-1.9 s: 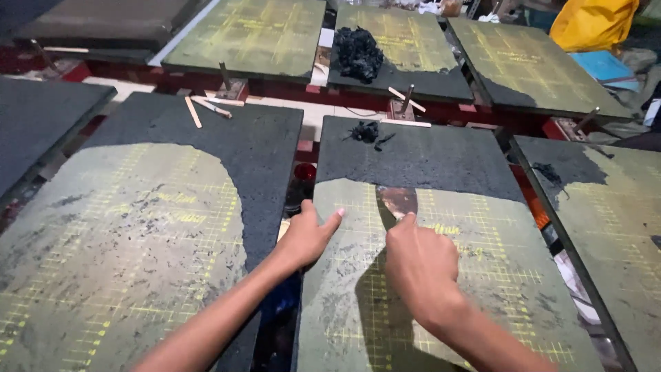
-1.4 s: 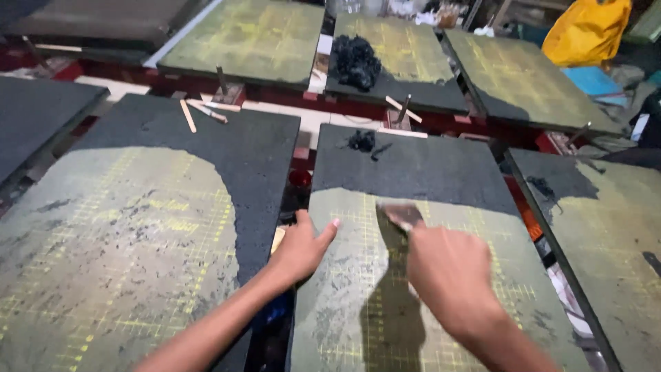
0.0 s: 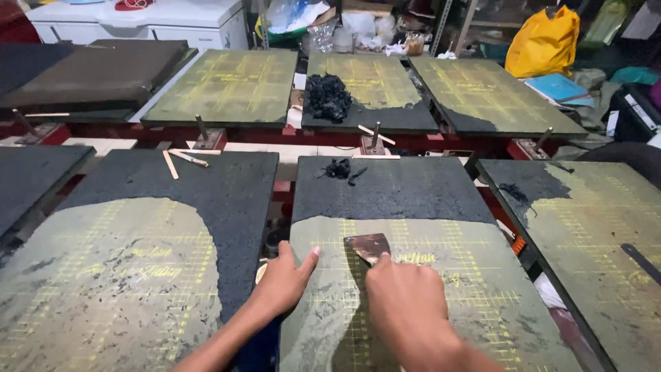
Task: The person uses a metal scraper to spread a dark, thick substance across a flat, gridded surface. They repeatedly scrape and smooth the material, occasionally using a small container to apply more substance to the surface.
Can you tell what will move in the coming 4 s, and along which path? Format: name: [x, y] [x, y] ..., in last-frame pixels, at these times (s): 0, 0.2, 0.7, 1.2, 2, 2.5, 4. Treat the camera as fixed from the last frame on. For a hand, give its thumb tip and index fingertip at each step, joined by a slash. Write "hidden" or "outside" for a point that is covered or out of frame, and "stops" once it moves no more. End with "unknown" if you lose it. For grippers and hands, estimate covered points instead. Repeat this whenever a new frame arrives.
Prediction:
metal scraper with paint-stained white handle: [372, 251] [374, 236] [372, 237] [336, 248] hidden hidden hidden
left hand: [318, 249]/[295, 259] [320, 248]/[299, 261] [319, 251]/[297, 259] [298, 242]/[297, 256] [275, 212]/[299, 245] [273, 221]/[290, 245] [291, 233]/[292, 259]
right hand: [395, 286]/[392, 273] [396, 274]/[382, 242] [385, 270]/[383, 245] [363, 279]/[352, 252] [318, 241]/[320, 258] [322, 252]/[321, 261] [330, 215]/[341, 221]

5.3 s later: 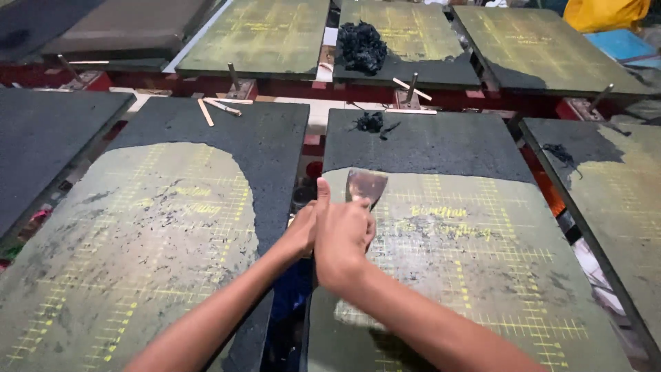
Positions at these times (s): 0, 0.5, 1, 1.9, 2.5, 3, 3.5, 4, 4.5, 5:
metal scraper with paint-stained white handle: [365, 190] [364, 180] [369, 187] [371, 201] [390, 202] [406, 204] [401, 195] [410, 198] [425, 184] [417, 174]
left hand: [334, 196]/[322, 221] [318, 179]/[335, 213] [338, 199]/[316, 186] [333, 170]/[332, 201] [324, 169]/[333, 208] [333, 180]/[335, 216] [327, 185]/[325, 213] [334, 183]/[331, 215] [335, 184]/[331, 210] [335, 184]/[331, 216]
right hand: [349, 224]/[344, 201] [315, 189]/[358, 199] [339, 209]/[362, 208] [375, 245]/[355, 252] [383, 199]/[375, 205] [426, 230]/[433, 234] [426, 205]/[429, 213] [434, 194]/[439, 202] [434, 161]/[446, 167] [436, 156]/[438, 160]

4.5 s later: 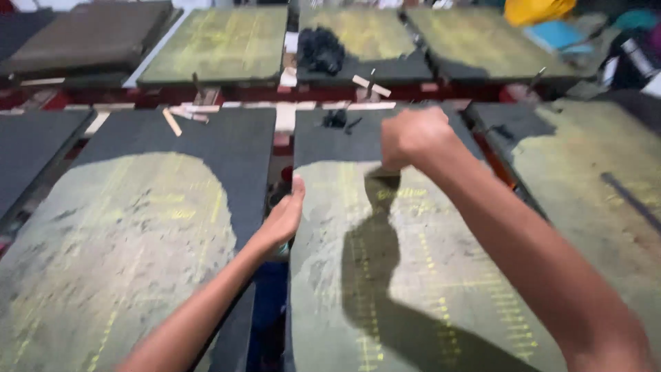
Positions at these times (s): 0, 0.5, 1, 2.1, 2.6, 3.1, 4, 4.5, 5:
metal scraper with paint-stained white handle: [386, 170] [379, 162] [397, 170] [432, 170] [456, 182] [461, 184] [460, 170] [460, 170] [500, 197]
left hand: [303, 176]/[304, 203] [303, 175]/[304, 209] [313, 174]/[307, 206] [303, 175]/[302, 208] [302, 178]/[300, 210] [308, 176]/[296, 203] [324, 195]/[300, 207] stops
right hand: [391, 148]/[403, 153] [394, 145]/[397, 149] [420, 160]/[423, 166] [453, 165]/[458, 171] [475, 204]/[476, 218] [483, 205]/[486, 218] [480, 185]/[483, 194] [475, 200]/[473, 200] [529, 221]/[528, 217]

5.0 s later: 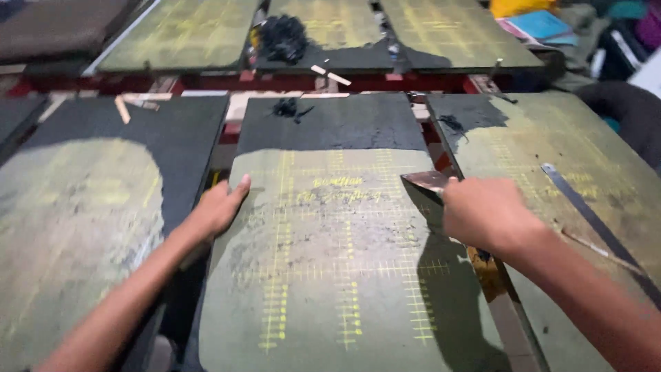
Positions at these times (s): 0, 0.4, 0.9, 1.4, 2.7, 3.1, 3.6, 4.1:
metal scraper with paint-stained white handle: [432, 183] [444, 197] [439, 204] [433, 154] [412, 169] [416, 179] stops
left hand: [255, 175]/[237, 189] [288, 190]/[263, 171] [414, 178]/[399, 149] [392, 190]/[408, 152] [416, 164]/[424, 156] [420, 162]/[429, 159] [416, 159]/[430, 160] [413, 162]/[428, 159]
right hand: [455, 206]/[459, 203] [440, 239]/[438, 215] [410, 249]/[427, 247] [399, 173]/[411, 182] [443, 135]/[441, 146] [437, 151]/[437, 161] [434, 148]/[437, 159] [431, 151]/[438, 157]

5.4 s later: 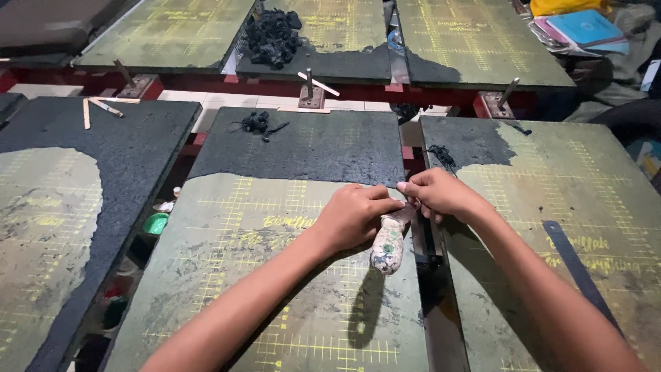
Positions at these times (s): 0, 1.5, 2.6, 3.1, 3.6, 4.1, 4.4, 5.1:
metal scraper with paint-stained white handle: [391, 234] [401, 233] [396, 234] [394, 237] [396, 241] [396, 242] stops
right hand: [402, 187]/[412, 204] [399, 158]/[404, 169] [393, 133]/[398, 146] [399, 168]/[406, 168] [402, 158]/[410, 161] [400, 139]/[404, 148] [404, 136]/[406, 140] [404, 154]/[409, 161]

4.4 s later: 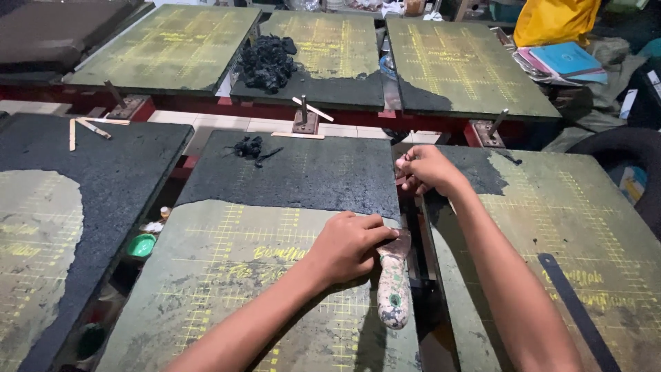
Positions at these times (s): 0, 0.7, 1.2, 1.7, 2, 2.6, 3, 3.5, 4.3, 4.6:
right hand: [398, 162]/[400, 166] [399, 181]/[403, 188] [398, 172]/[400, 178] [408, 159]/[405, 162] [394, 173]/[398, 182] [394, 164]/[398, 169] [397, 154]/[399, 159] [386, 167]/[393, 178] [401, 147]/[396, 149] [398, 148]/[404, 148]

